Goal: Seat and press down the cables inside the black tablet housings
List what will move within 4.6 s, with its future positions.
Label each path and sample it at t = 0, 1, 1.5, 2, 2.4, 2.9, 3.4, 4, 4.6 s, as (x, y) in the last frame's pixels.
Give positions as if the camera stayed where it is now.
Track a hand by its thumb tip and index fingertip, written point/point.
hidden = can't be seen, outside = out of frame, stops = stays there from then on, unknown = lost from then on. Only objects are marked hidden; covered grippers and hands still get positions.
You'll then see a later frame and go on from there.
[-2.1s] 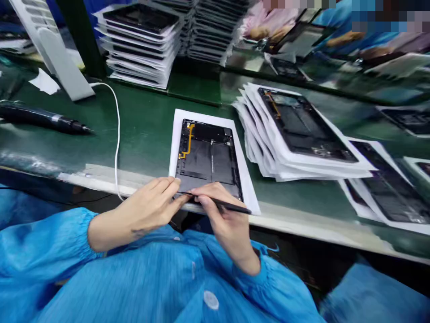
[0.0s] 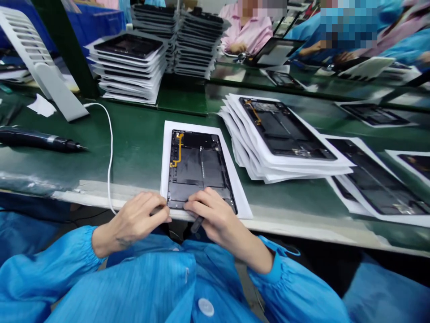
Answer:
black plastic pry stick: (198, 223) (187, 206) (195, 213) (312, 178) (306, 163) (305, 136) (382, 274) (213, 237) (197, 231)
black tablet housing on white sheet: (199, 170) (189, 131) (159, 84) (130, 41) stops
black tablet housing on white sheet: (284, 128) (284, 128) (284, 128) (284, 128) (284, 128) (274, 110) (214, 150) (202, 172) (202, 172)
left hand: (167, 215)/(167, 214) (168, 110)/(166, 116) unknown
right hand: (201, 207)/(184, 212) (182, 192)/(173, 187) (192, 196)/(185, 193) (305, 171)/(283, 153) (307, 160)/(283, 156) (312, 136)/(290, 139) (340, 248)/(289, 220) (196, 224)/(188, 219) (196, 211)/(182, 204)

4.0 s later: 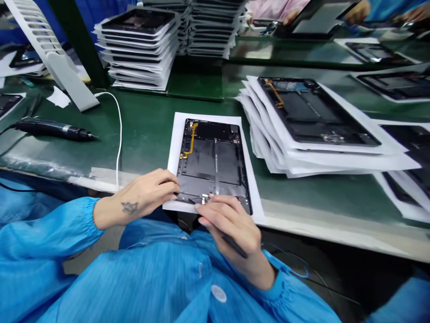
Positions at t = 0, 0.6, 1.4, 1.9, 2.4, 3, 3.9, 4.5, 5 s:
black plastic pry stick: (220, 231) (203, 223) (195, 211) (188, 219) (188, 219) hidden hidden hidden hidden
left hand: (174, 193)/(179, 194) (182, 189)/(185, 191) (178, 185)/(180, 188) (172, 189)/(174, 190) (164, 197)/(173, 189) (167, 200)/(175, 189) (176, 198)/(187, 174) (174, 195)/(187, 173) (169, 195)/(180, 171)
right hand: (202, 216)/(194, 211) (204, 203)/(188, 195) (192, 194)/(181, 191) (187, 200)/(177, 191) (182, 201)/(176, 190) (185, 207)/(187, 170) (196, 195)/(180, 187) (187, 197)/(185, 197) (195, 192)/(187, 180)

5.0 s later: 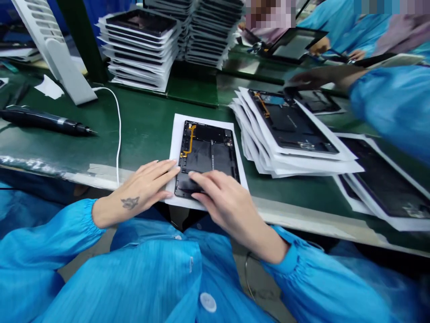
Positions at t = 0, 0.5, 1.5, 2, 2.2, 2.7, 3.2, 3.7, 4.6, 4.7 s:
black plastic pry stick: hidden (212, 227) (220, 197) (209, 194) (216, 196) (231, 210) (205, 206) (206, 197) (203, 200) (206, 205)
black tablet housing on white sheet: (209, 161) (209, 161) (209, 161) (209, 161) (209, 161) (209, 161) (209, 161) (209, 161) outside (144, 12)
left hand: (171, 192)/(182, 170) (165, 193)/(181, 188) (178, 196)/(189, 187) (176, 196)/(186, 188) (168, 195)/(181, 188) (187, 194)/(194, 189) (175, 198)/(175, 200) (168, 156)/(162, 174) outside outside
right hand: (198, 189)/(189, 177) (196, 211)/(190, 199) (203, 192)/(194, 192) (192, 189)/(184, 192) (201, 190)/(192, 193) (211, 202)/(203, 199) (208, 196)/(193, 195) (206, 193)/(193, 198) (206, 188)/(194, 184) (207, 190)/(195, 188)

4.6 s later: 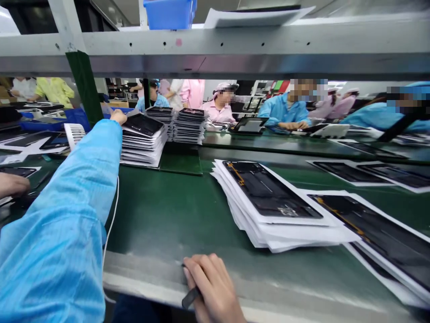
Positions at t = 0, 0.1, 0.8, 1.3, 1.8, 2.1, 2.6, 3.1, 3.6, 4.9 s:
black plastic pry stick: (193, 294) (196, 304) (277, 226) (283, 201) outside outside outside (175, 317) (182, 296) outside
black tablet housing on white sheet: (267, 188) (267, 188) (267, 188) (256, 173) (214, 201) (195, 233) stops
left hand: (143, 113)/(142, 107) (142, 117)/(142, 110) (204, 212)/(219, 209) (255, 188)/(246, 201) (205, 215)/(205, 203) (170, 245)/(171, 216) (168, 265)/(164, 269) (169, 269)/(161, 285) (164, 269)/(166, 274) (146, 286)/(160, 272)
right hand: (196, 273)/(181, 269) (197, 277)/(182, 275) (284, 226)/(264, 219) (279, 203)/(271, 204) outside/(336, 289) (208, 318)/(196, 306) (191, 309)/(180, 296) (173, 280)/(165, 286) (173, 272)/(165, 284) (160, 303)/(160, 273)

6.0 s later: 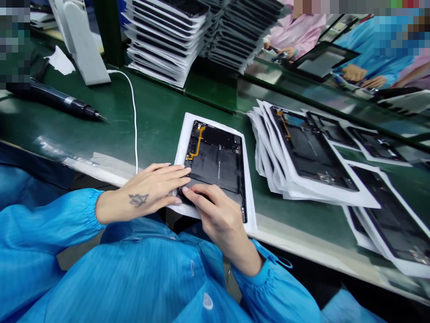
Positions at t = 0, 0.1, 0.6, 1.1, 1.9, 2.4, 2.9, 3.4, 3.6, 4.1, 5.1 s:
black plastic pry stick: hidden hidden hidden hidden (207, 241) (205, 240) (232, 242) (217, 207) (217, 209) (241, 224) hidden
left hand: (180, 200)/(192, 181) (180, 199)/(191, 181) (179, 197)/(192, 178) (179, 198)/(194, 178) (166, 195)/(185, 191) (166, 197)/(182, 193) (173, 199)/(190, 195) (183, 201)/(191, 194) (171, 198)/(185, 196) (185, 201)/(191, 196) (163, 203)/(183, 197)
right hand: (196, 199)/(181, 190) (196, 199)/(181, 190) (189, 200)/(183, 197) (187, 202)/(182, 199) (193, 219)/(189, 210) (192, 217)/(188, 207) (213, 217)/(209, 209) (199, 198)/(192, 202) (196, 199)/(189, 201) (220, 208)/(210, 208) (205, 199)/(182, 183)

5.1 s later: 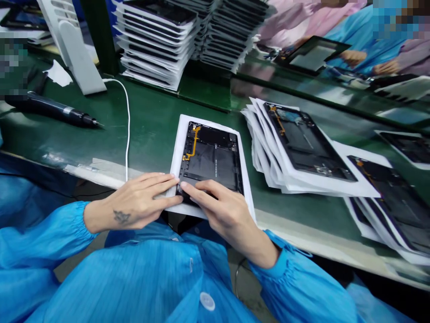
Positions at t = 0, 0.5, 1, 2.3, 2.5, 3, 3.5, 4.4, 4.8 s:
black plastic pry stick: hidden hidden hidden hidden hidden (214, 212) (211, 213) (342, 201) (326, 187)
black tablet housing on white sheet: (212, 165) (212, 165) (212, 165) (212, 165) (207, 161) (215, 25) outside stops
black tablet housing on white sheet: (307, 141) (307, 141) (307, 141) (307, 141) (307, 141) (307, 141) (307, 141) (307, 141) (295, 132)
left hand: (162, 204)/(181, 197) (160, 207)/(182, 198) (160, 206)/(181, 197) (157, 185)/(154, 184) (177, 157)/(176, 178) outside outside (213, 143)/(226, 144) (330, 133)/(308, 147)
right hand: (203, 198)/(179, 184) (195, 198)/(178, 190) (190, 198)/(180, 197) (192, 204)/(183, 209) (190, 194)/(180, 198) (213, 201)/(202, 192) (202, 200)/(196, 188) (330, 184)/(310, 182) (324, 163)/(301, 163)

